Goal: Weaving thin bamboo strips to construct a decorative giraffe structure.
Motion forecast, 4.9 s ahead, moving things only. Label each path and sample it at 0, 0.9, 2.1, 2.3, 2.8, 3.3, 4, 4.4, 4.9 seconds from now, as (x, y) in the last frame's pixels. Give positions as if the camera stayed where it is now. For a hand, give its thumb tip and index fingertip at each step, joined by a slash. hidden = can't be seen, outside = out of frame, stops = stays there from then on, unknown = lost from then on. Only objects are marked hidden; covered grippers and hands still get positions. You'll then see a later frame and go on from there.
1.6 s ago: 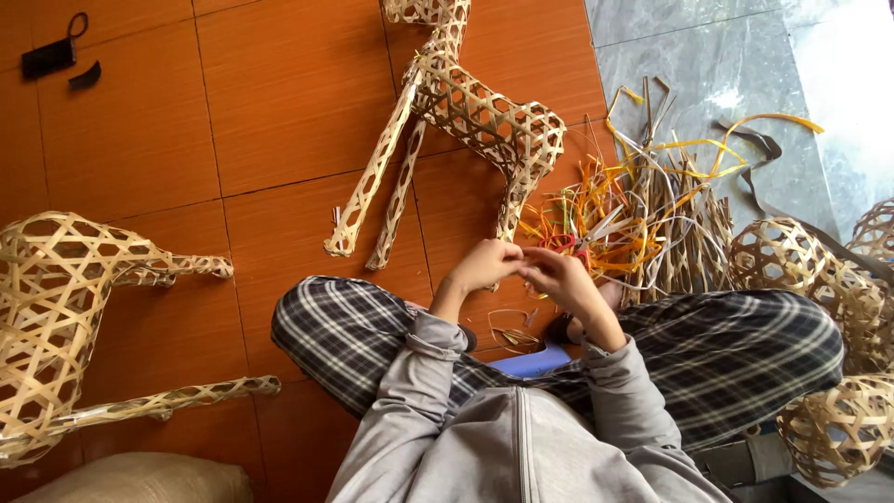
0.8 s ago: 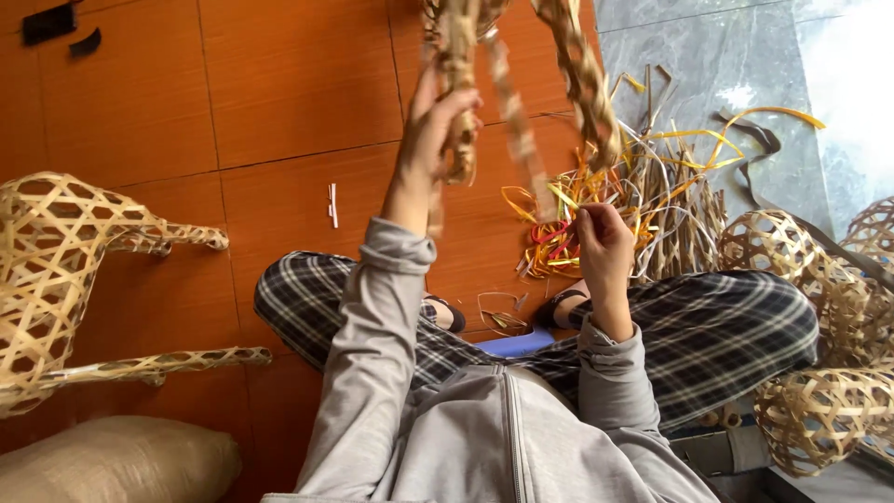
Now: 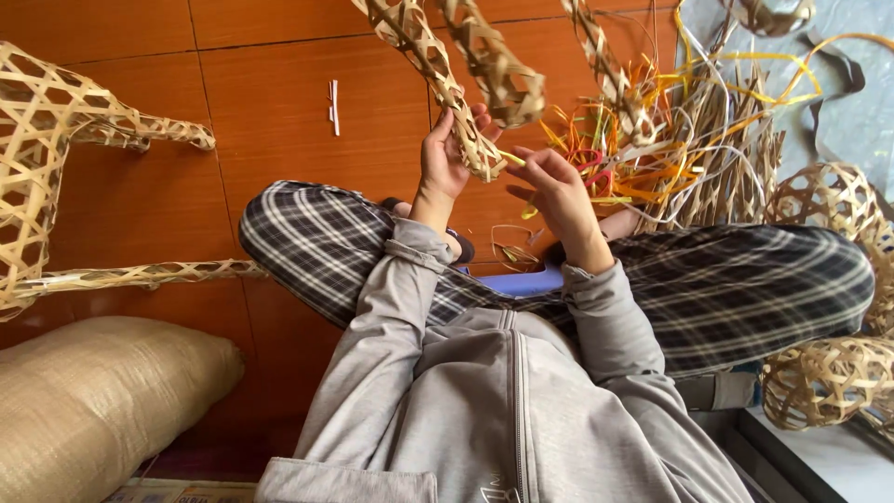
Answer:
small woven bamboo giraffe: (468, 35) (438, 54) (417, 54) (418, 55) (407, 51) (399, 43) (399, 35) (407, 26) outside
thin yellow strip: (511, 159) (483, 165) (486, 152) (485, 151) (471, 153) (459, 157) (464, 163) (464, 168) (471, 178)
left hand: (447, 107)/(462, 85) (433, 115)/(456, 100) (436, 128)/(460, 123) (442, 137)/(428, 130) (453, 164)/(455, 164) (453, 162)/(457, 156) (453, 162)/(448, 162) (459, 164)/(451, 172) (476, 174)/(471, 175)
right hand: (530, 159)/(527, 164) (478, 183)/(480, 151) (472, 174)/(482, 153) (469, 175)/(478, 153) (459, 173)/(469, 156) (487, 140)/(485, 136) (476, 148)/(475, 144) (470, 159)/(476, 157) (470, 171)/(478, 171)

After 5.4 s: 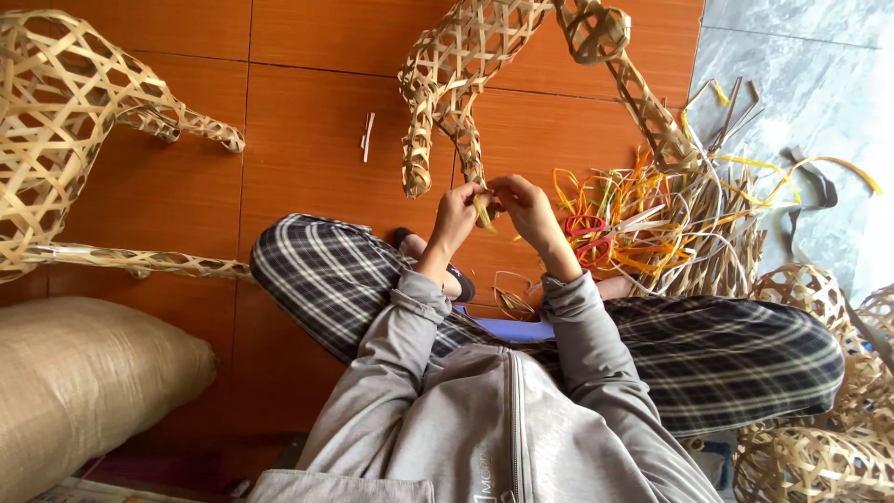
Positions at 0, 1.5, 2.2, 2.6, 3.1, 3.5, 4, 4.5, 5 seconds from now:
small woven bamboo giraffe: (478, 45) (487, 33) (487, 40) (452, 86) (453, 78) (470, 54) (470, 55) (496, 31) (499, 32)
thin yellow strip: (482, 211) (502, 239) (491, 235) (499, 215) (506, 214) (510, 222) (496, 204) (486, 202) (493, 226)
left hand: (487, 196)/(493, 197) (488, 200)/(484, 195) (491, 216)/(479, 222) (496, 188)/(492, 202) (501, 200)/(502, 195) (497, 200)/(499, 199) (493, 192)/(498, 191) (488, 191)/(483, 178) (488, 205)/(484, 180)
right hand: (496, 191)/(487, 188) (496, 198)/(491, 186) (506, 190)/(511, 192) (510, 192)/(514, 190) (499, 199)/(513, 196) (500, 198)/(492, 181) (503, 199)/(505, 193) (497, 209)/(497, 201) (491, 212)/(493, 204)

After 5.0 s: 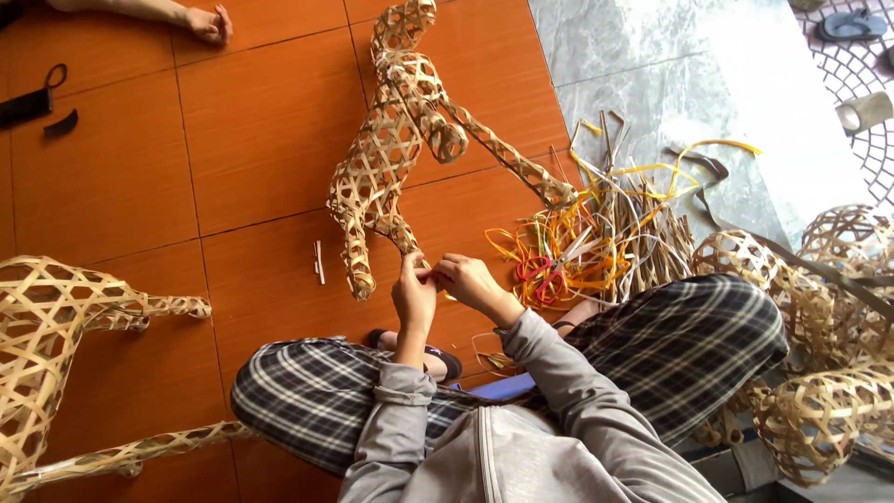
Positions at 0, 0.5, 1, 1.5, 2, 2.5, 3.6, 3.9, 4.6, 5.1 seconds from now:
thin yellow strip: (444, 291) (461, 310) (469, 307) (469, 305) (472, 312) (471, 316) (476, 315) (475, 315) (472, 314) (471, 304)
red-handled scissors: (550, 268) (550, 268) (550, 268) (550, 268) (550, 268) (550, 268) (539, 277) (537, 282) (553, 287) (553, 268)
left hand: (434, 274)/(422, 255) (428, 270)/(417, 257) (434, 275)/(421, 261) (443, 278)/(438, 280) (446, 288)/(443, 288) (441, 261)/(453, 285) (444, 268)/(457, 278) (440, 265)/(455, 271) (436, 264)/(451, 270) (433, 253)/(448, 258)
right hand: (436, 279)/(436, 272) (438, 277)/(438, 272) (444, 275)/(441, 277) (442, 273)/(442, 276) (449, 274)/(439, 257) (439, 275)/(444, 285) (525, 282)/(535, 271) (528, 282)/(552, 266) (540, 284)/(577, 270) (553, 263)/(577, 255)

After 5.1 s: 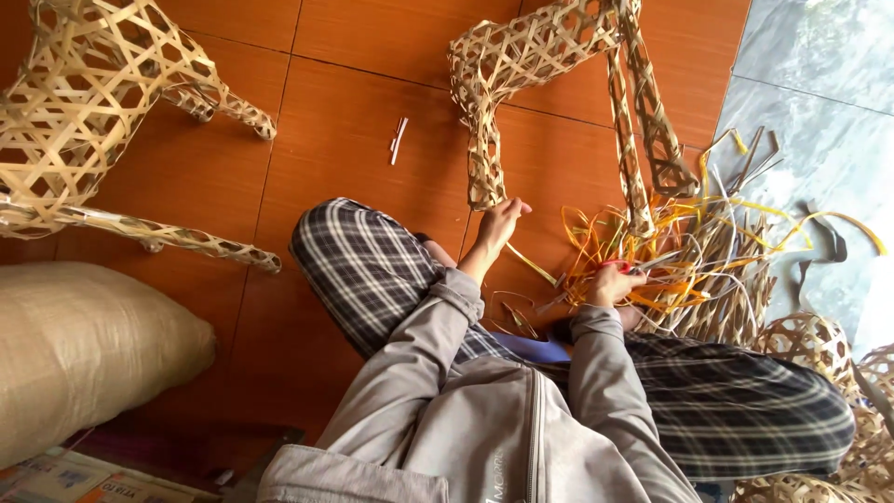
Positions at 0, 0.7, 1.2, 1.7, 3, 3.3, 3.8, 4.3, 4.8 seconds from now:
small woven bamboo giraffe: (545, 46) (508, 70) (558, 44) (565, 50) (576, 62) (572, 77) (602, 39) (533, 102) (595, 65)
thin yellow strip: (531, 264) (520, 246) (517, 256) (535, 264) (496, 304) stops
red-handled scissors: (626, 270) (556, 265) (533, 234) (553, 252) (557, 283) stops
left hand: (519, 198)/(529, 210) (509, 183)/(525, 192) (526, 205)/(533, 222) (544, 240)/(548, 247) (549, 225)/(560, 221) (561, 241)/(574, 240) (515, 196)/(522, 199) (531, 208)/(528, 198) (481, 120)/(464, 103)
right hand: (617, 262)/(643, 267) (543, 263)/(551, 262) (521, 245)/(542, 241) (557, 241)/(553, 233) (538, 240)/(551, 216) (534, 239)/(533, 227) (594, 250)/(599, 205) (578, 354)/(570, 294) (636, 214)/(656, 186)

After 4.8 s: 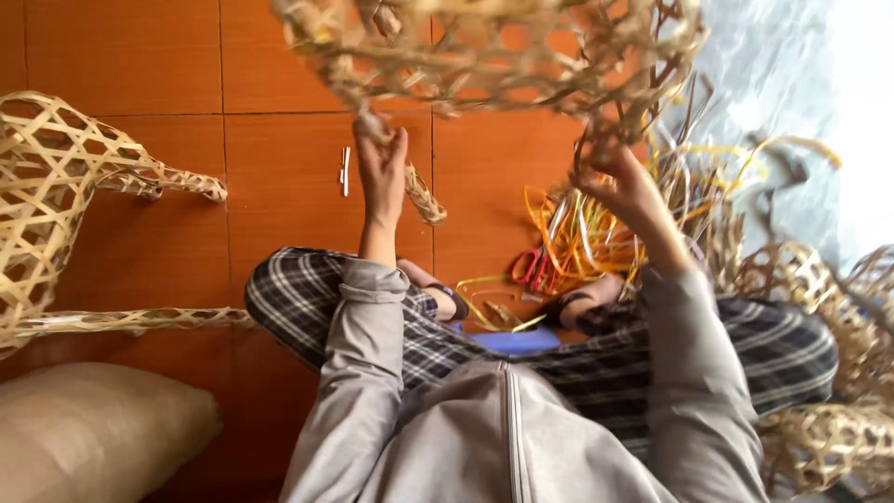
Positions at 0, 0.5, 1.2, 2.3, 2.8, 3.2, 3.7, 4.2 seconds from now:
small woven bamboo giraffe: (503, 49) (523, 81) (522, 87) (534, 78) (527, 90) (550, 108) (529, 60) (498, 65)
left hand: (401, 131)/(381, 119) (448, 163)/(429, 143) (400, 125)/(426, 117) (403, 112)/(426, 100) (410, 143)/(401, 124) (419, 168)/(409, 153) (397, 103)/(429, 93) (360, 95)/(398, 116)
right hand: (578, 183)/(591, 150) (560, 159)/(573, 138) (573, 148)/(587, 133) (576, 154)/(585, 130) (593, 84)/(597, 50) (586, 90)/(587, 61) (580, 156)/(583, 134) (571, 121)/(581, 113)

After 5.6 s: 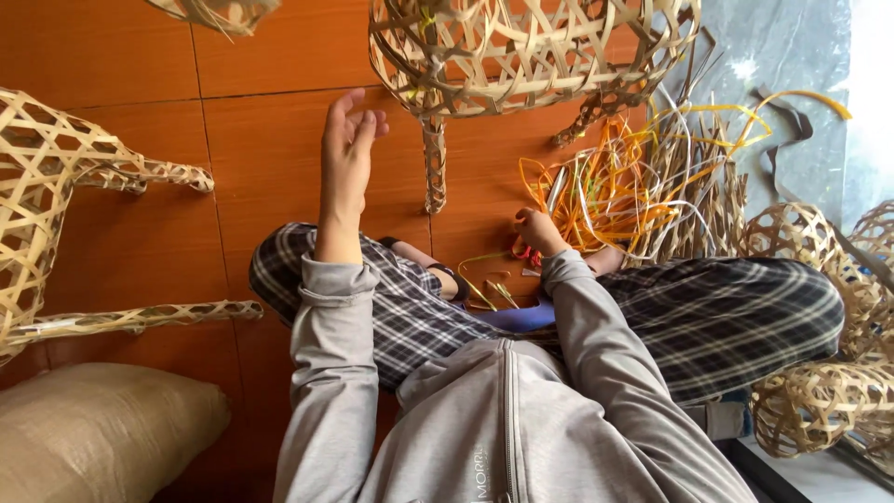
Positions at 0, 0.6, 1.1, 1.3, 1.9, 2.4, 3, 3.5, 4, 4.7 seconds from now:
small woven bamboo giraffe: (531, 49) (531, 49) (531, 49) (531, 49) (531, 49) (534, 62) (485, 22) (509, 37) (500, 41) (497, 44)
left hand: (369, 112)/(363, 92) (386, 119)/(379, 97) (391, 118)/(391, 114) (392, 119)/(391, 117) (378, 114)/(380, 106) (381, 119)/(387, 117) (405, 126)/(390, 102) (439, 120)/(421, 108) (427, 113)/(406, 93) (420, 136)/(391, 99)
right hand: (514, 222)/(517, 213) (515, 228)/(517, 221) (513, 230)/(518, 223) (510, 224)/(512, 215) (456, 173)/(466, 134) (443, 168)/(461, 126) (476, 164)/(477, 130) (505, 129)/(501, 107) (540, 102)/(522, 91) (540, 153)/(547, 129)

